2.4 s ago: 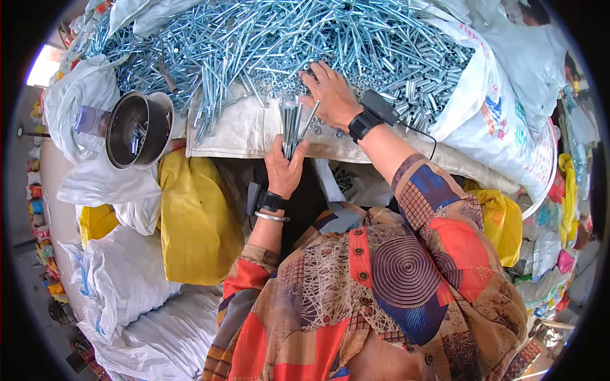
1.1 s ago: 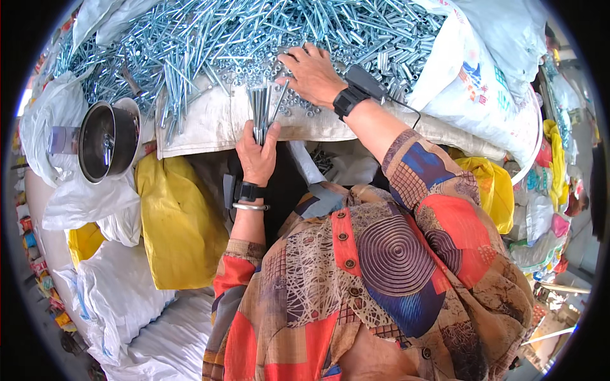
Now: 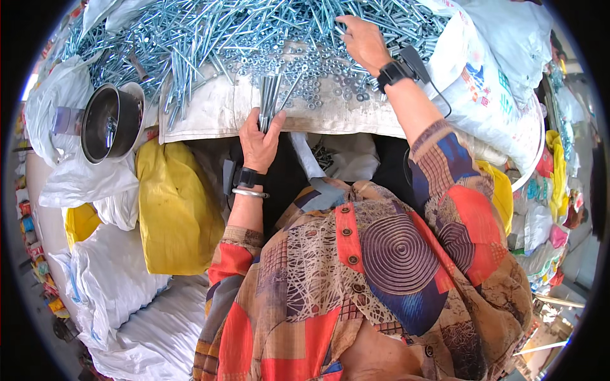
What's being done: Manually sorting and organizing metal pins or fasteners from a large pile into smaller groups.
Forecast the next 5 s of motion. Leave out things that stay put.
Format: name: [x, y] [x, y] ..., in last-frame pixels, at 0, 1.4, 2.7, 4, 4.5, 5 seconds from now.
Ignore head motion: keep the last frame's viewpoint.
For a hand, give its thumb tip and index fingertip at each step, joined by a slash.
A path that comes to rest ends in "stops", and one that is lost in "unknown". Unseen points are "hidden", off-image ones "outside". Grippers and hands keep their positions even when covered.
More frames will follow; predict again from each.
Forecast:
bundle of long metal bolts: [268, 101] [246, 109] [264, 109] [263, 109] [268, 108] [270, 107]
long metal bolt: [289, 92] [284, 104] [304, 107] [301, 104] [304, 105] [308, 101]
left hand: [281, 114]/[266, 121] [268, 116]/[268, 122] [290, 126]/[279, 128] [289, 125]/[280, 123] [291, 125]/[280, 124] [294, 123]/[284, 122]
right hand: [344, 35]/[338, 23] [335, 87]/[336, 85] [319, 98]/[314, 90] [324, 93]/[323, 87] [326, 92]/[324, 85] [320, 70]/[320, 68]

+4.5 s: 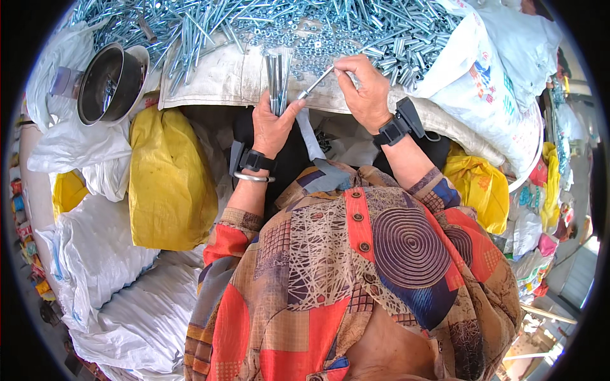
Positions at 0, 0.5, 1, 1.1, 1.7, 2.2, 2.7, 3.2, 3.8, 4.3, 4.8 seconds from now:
bundle of long metal bolts: [277, 83] [280, 82] [273, 81] [276, 82] [283, 86] [273, 48] [331, 34] stops
left hand: [300, 102]/[288, 100] [303, 100]/[293, 98] [300, 98]/[291, 96] [300, 100]/[290, 97] [302, 99]/[298, 107] [302, 67]/[299, 64] [344, 53]/[330, 47] [343, 49]/[325, 41] stops
right hand: [341, 71]/[340, 64] [333, 52]/[333, 51] [334, 65]/[326, 60] [335, 65]/[330, 62] [320, 95]/[314, 98] [334, 66]/[334, 62] [321, 72]/[328, 59] [338, 66]/[339, 49] [351, 51]/[339, 37] [356, 55]/[344, 39] [329, 73]/[327, 61]

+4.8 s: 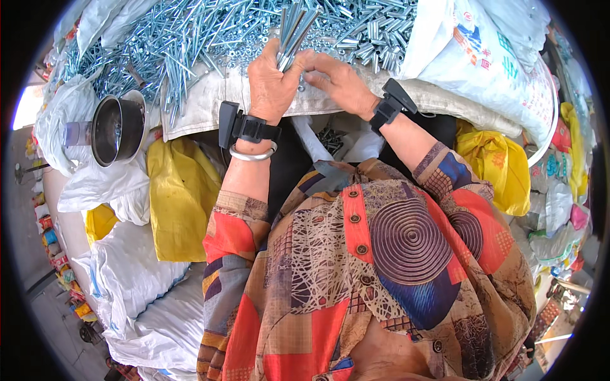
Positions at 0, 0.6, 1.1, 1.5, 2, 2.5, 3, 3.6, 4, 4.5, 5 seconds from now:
bundle of long metal bolts: [294, 37] [291, 39] [288, 42] [282, 70] [307, 88] [294, 98] [282, 101] [290, 104] [252, 104] [251, 99] [264, 100]
long metal bolt: hidden hidden hidden [299, 66] [321, 85] [330, 100] [328, 102] [322, 116] [289, 98] [285, 90] [299, 93]
short metal sleeve: hidden hidden hidden [371, 58] [354, 55] [349, 67] [352, 80] [323, 115] [285, 106] [282, 98] [294, 101]
left hand: [311, 54]/[293, 50] [311, 53]/[291, 49] [311, 59]/[294, 59] [301, 87]/[300, 98] [319, 106]/[315, 113] [317, 115]/[313, 119] [311, 118]/[305, 119] [311, 120]/[300, 120] [274, 111]/[268, 115] [277, 108]/[270, 112] [291, 114]/[273, 112]
right hand: [306, 78]/[303, 65] [303, 80]/[310, 73] [305, 89]/[318, 83] [364, 67]/[372, 53] [357, 60]/[353, 58] [353, 70]/[347, 69] [361, 73]/[349, 75] [327, 104]/[325, 107] [341, 70]/[335, 64] [308, 83]/[306, 79] [311, 78]/[305, 71]

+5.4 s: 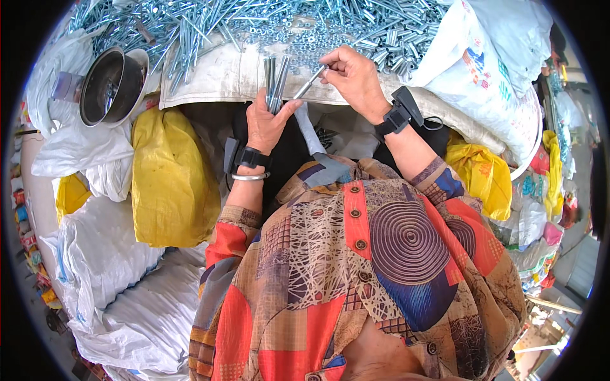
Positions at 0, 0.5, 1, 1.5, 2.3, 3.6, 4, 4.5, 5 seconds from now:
bundle of long metal bolts: [275, 85] [271, 83] [268, 82] [285, 101] [312, 28] [336, 37] [334, 38] [315, 46] [289, 70]
long metal bolt: [310, 83] [306, 77] [305, 76] [309, 97] hidden hidden hidden [326, 85] hidden
left hand: [298, 102]/[280, 97] [293, 96]/[278, 97] [293, 95]/[281, 94] [300, 111]/[279, 108] [329, 52]/[321, 44] [347, 52]/[323, 46] [343, 54]/[320, 46] [336, 64]/[316, 63] [306, 92]/[305, 95]
right hand: [324, 73]/[322, 63] [317, 47]/[314, 41] [321, 56]/[315, 53] [326, 84]/[322, 79] [325, 67]/[331, 61] [358, 51]/[340, 41] [364, 49]/[346, 39] [324, 97]/[329, 92] [413, 161]/[396, 155]

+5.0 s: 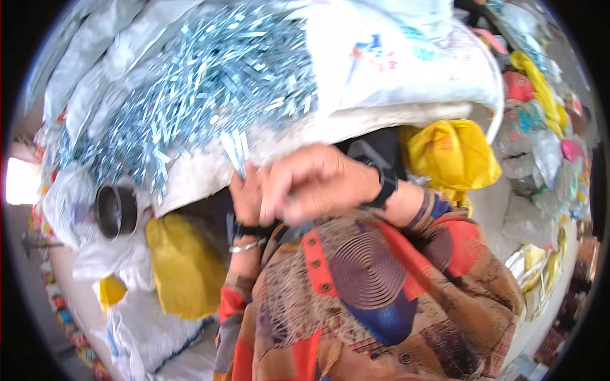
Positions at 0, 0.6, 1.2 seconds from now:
bundle of long metal bolts: [236, 154] [258, 168] [247, 166]
left hand: [257, 166]/[259, 168] [268, 175]/[273, 178] [256, 171]/[260, 181]
right hand: [293, 212]/[276, 214] [448, 369]/outside [391, 363]/[369, 376]

